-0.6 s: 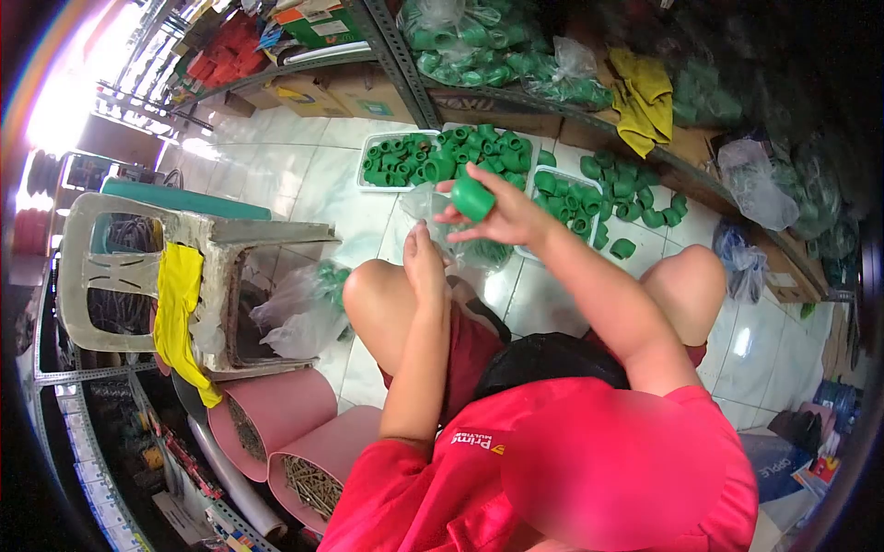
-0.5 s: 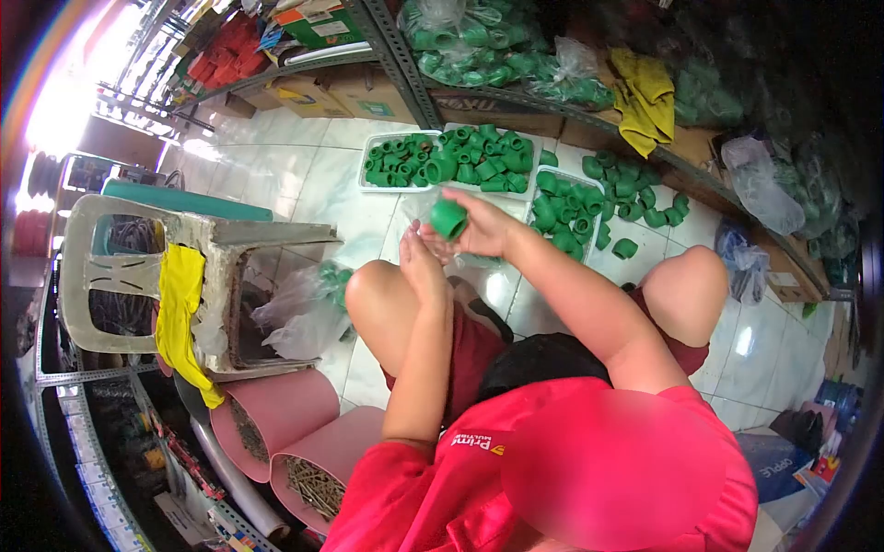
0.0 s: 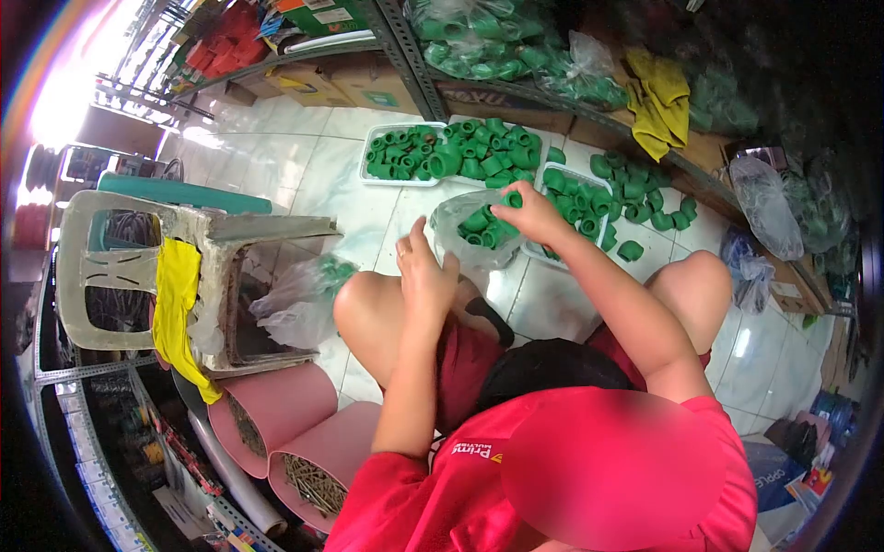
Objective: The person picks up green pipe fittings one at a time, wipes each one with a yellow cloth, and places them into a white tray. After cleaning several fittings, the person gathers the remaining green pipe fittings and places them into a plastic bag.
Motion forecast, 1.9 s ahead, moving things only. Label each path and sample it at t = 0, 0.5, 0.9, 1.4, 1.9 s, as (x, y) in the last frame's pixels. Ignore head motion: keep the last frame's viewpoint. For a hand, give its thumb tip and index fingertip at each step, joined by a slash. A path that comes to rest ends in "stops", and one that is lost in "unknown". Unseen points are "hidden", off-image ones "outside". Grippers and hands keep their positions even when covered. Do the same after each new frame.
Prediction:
clear plastic bag of green fittings: (475, 229) (476, 224) (484, 199) (490, 192) (491, 200)
green pipe fitting: hidden hidden hidden (596, 210) (504, 154)
left hand: (449, 252)/(423, 220) (445, 227)/(452, 199) (442, 217)/(450, 175) (452, 215)/(460, 170) (453, 211)/(457, 166)
right hand: (492, 209)/(509, 192) (479, 211)/(490, 186) (519, 169)/(521, 153) (592, 215)/(600, 198) (514, 178)/(507, 156)

